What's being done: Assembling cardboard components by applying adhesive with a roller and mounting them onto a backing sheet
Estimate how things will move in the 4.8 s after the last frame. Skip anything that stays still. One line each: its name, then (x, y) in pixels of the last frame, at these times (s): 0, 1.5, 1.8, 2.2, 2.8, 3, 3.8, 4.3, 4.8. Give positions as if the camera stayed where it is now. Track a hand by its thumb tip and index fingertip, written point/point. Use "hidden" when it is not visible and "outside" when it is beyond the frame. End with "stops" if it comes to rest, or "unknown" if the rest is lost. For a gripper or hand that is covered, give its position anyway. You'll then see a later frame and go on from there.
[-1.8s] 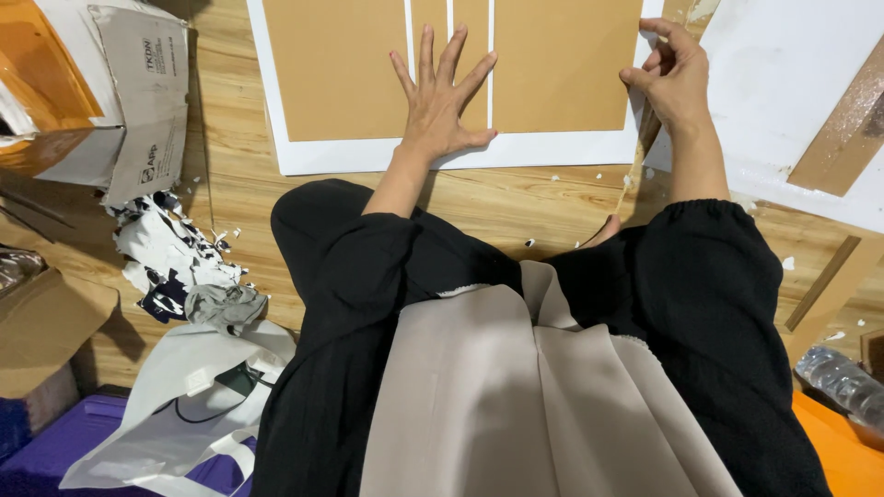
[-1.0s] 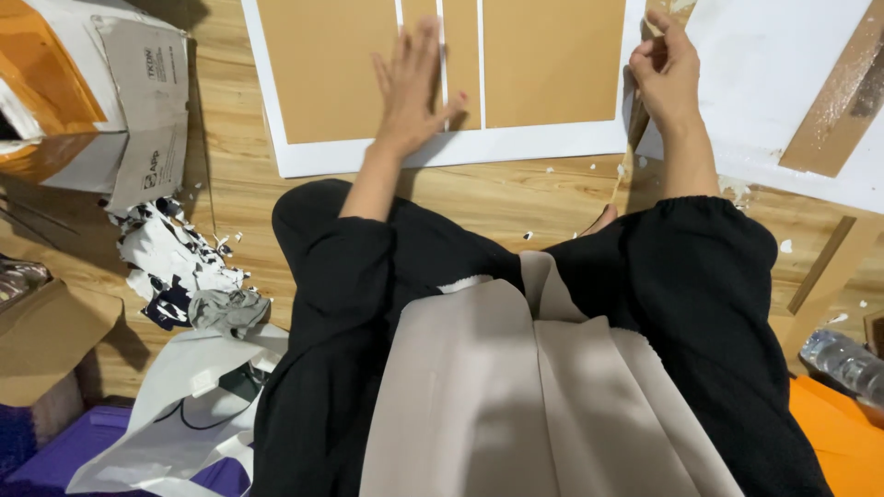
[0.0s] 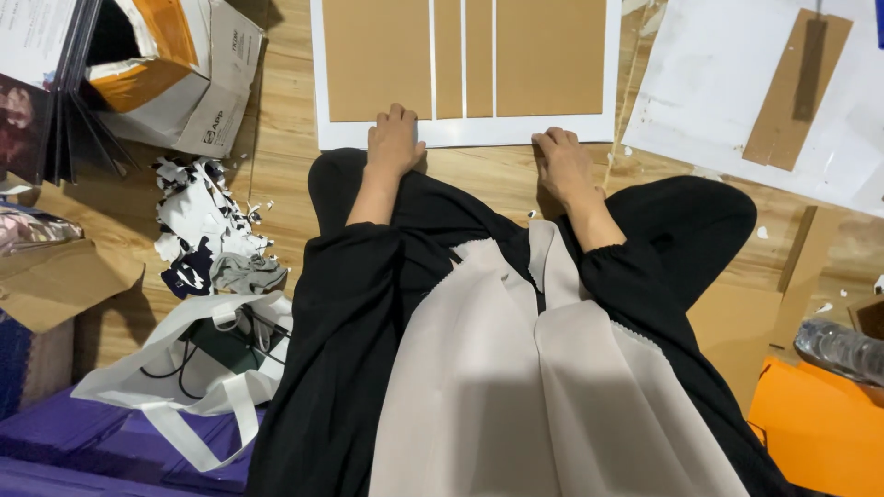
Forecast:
white backing sheet with mounted cardboard panels: (463, 55) (468, 55) (465, 36) (465, 36) (465, 26) (463, 26) (463, 26) (459, 54) (460, 73)
left hand: (421, 145)/(412, 121) (435, 78)/(422, 50) (415, 27)/outside (416, 23)/outside outside (534, 28)/outside (535, 29)/outside (380, 73)/(352, 50) (327, 113)/(311, 114)
right hand: (542, 161)/(535, 141) (531, 98)/(541, 67) (512, 16)/outside (505, 11)/outside outside outside (546, 28)/outside (619, 66)/(647, 46) (609, 134)/(616, 131)

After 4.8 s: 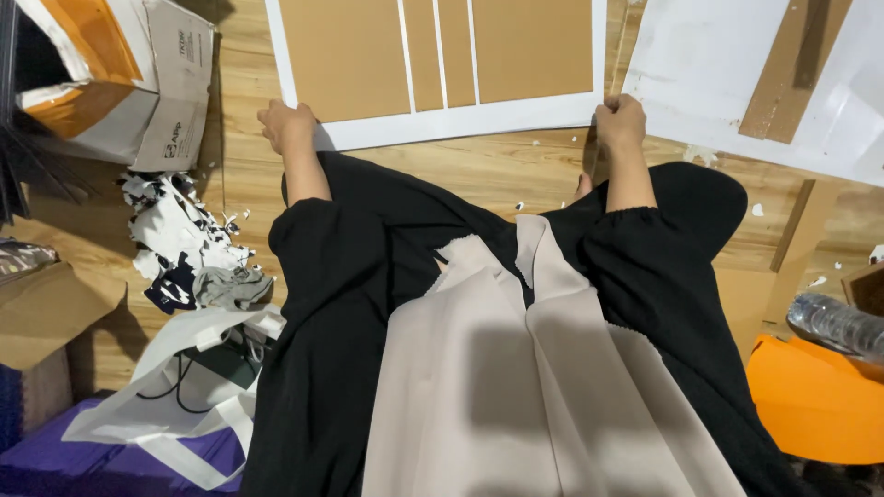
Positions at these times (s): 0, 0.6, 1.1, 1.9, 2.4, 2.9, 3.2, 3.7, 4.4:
white backing sheet with mounted cardboard panels: (438, 52) (441, 60) (443, 38) (440, 7) outside outside outside outside outside
left hand: (299, 105)/(282, 106) (330, 92)/(324, 94) (402, 122)/(405, 132) (341, 75)/(324, 96) (334, 2)/(310, 6) outside outside (424, 155)/(395, 87) (339, 85)/(286, 61)
right hand: (601, 108)/(607, 103) (600, 116)/(603, 102) (600, 114)/(611, 94) (567, 90)/(584, 74) (630, 39)/outside outside outside (540, 105)/(566, 76) (550, 95)/(589, 76)

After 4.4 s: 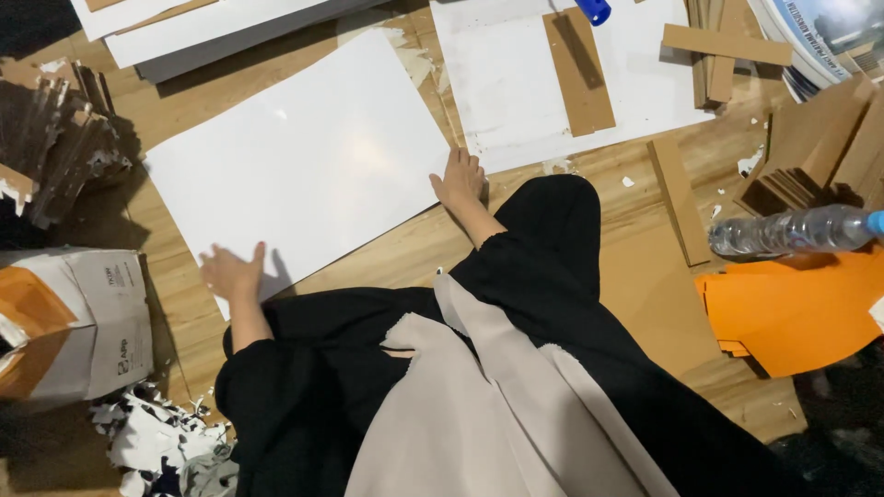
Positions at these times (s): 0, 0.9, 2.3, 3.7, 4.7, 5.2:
stack of glossy white sheets: (304, 168) (302, 162) (251, 125) (329, 166) (323, 169) (317, 146)
left hand: (265, 246)/(217, 248) (223, 250)/(209, 257) (204, 259)/(171, 257) (238, 252)/(217, 248) (242, 256)/(216, 263) (249, 255)/(221, 256)
right hand: (431, 177)/(453, 151) (424, 132)/(449, 117) (425, 141)/(435, 114) (448, 153)/(461, 119) (430, 196)/(444, 122) (439, 198)/(444, 128)

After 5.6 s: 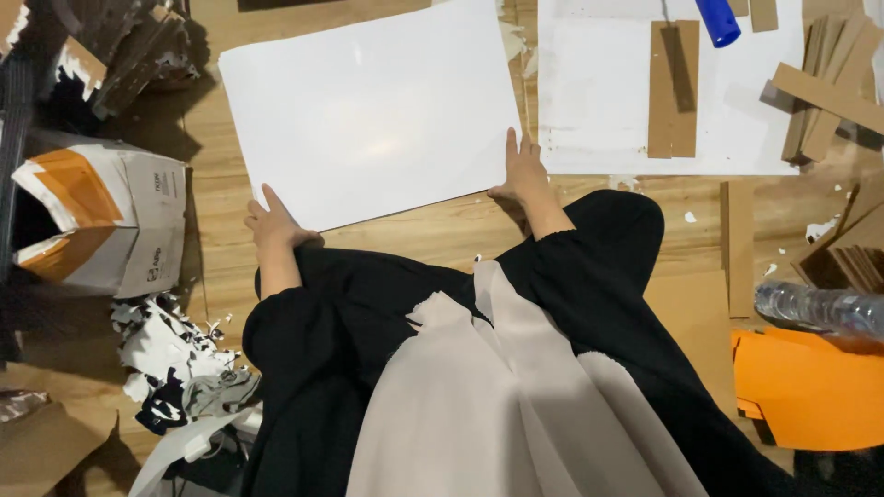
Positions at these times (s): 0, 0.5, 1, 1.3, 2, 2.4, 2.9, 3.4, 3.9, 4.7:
rectangular brown cardboard panel: (688, 331) (688, 331) (688, 331) (688, 331) (688, 331) (688, 331) (674, 350) (684, 351) (652, 267) (581, 87)
left hand: (321, 238)/(261, 186) (306, 234)/(263, 184) (361, 200)/(309, 183) (465, 227)/(466, 196) (469, 252)/(464, 229) (516, 299)/(510, 242) (479, 283)/(478, 256) (476, 284)/(478, 261) (504, 274)/(505, 235) (472, 265)/(472, 253)
right hand: (487, 197)/(513, 129) (491, 194)/(516, 131) (480, 156)/(504, 118) (522, 180)/(455, 136) (530, 222)/(457, 179) (623, 271)/(669, 209) (675, 358)/(727, 341) (715, 353)/(748, 359) unknown

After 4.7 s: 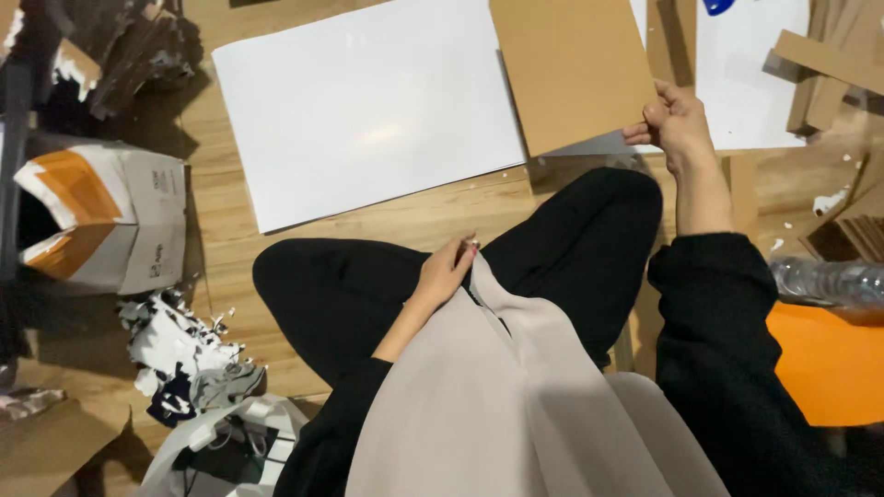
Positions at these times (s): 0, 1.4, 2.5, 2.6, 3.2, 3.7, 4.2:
rectangular brown cardboard panel: (573, 62) (589, 82) stops
glue roller with blue handle: (717, 6) hidden hidden hidden hidden hidden outside
left hand: (471, 247)/(471, 236) (483, 243)/(483, 238) (495, 245)/(496, 238) (493, 245)/(494, 239) (482, 242)/(482, 236) (480, 236)/(483, 230) (482, 233)/(486, 229)
right hand: (643, 112)/(638, 86) (635, 120)/(644, 101) (705, 297)/(741, 289) (701, 301)/(732, 298) unknown

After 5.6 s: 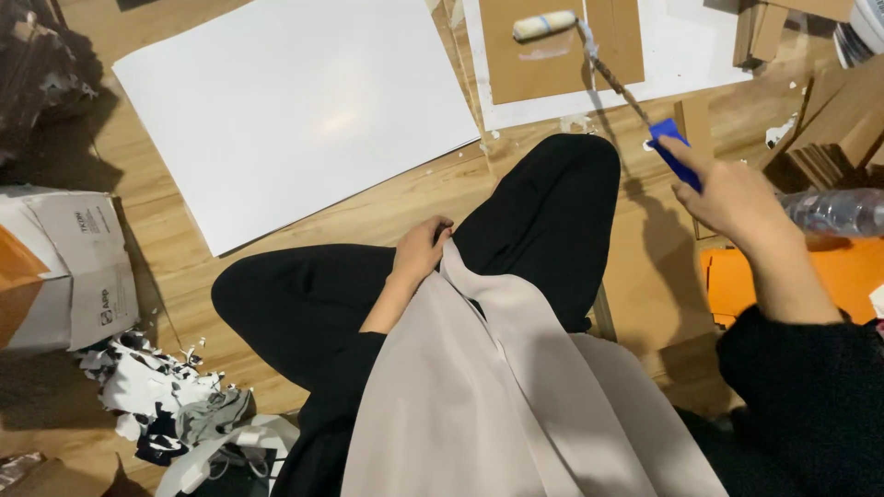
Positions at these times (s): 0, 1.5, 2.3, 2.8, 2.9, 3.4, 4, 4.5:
glue roller with blue handle: (619, 88) (644, 123) (628, 95) (604, 68) (592, 104) (575, 101) (571, 39) (616, 130)
left hand: (449, 231)/(451, 225) (447, 231)/(451, 224) (446, 231)/(449, 224) (444, 228)/(448, 221) (445, 228)/(450, 221) (406, 167)/(405, 153) (376, 143)/(353, 108) (377, 144)/(354, 109)
right hand: (680, 185)/(664, 131) (705, 231)/(688, 173) (716, 185)/(680, 129) (662, 158)/(653, 104) (635, 175)/(650, 124) (582, 112)/(596, 93) (585, 56)/(568, 29) (647, 154)/(617, 124)

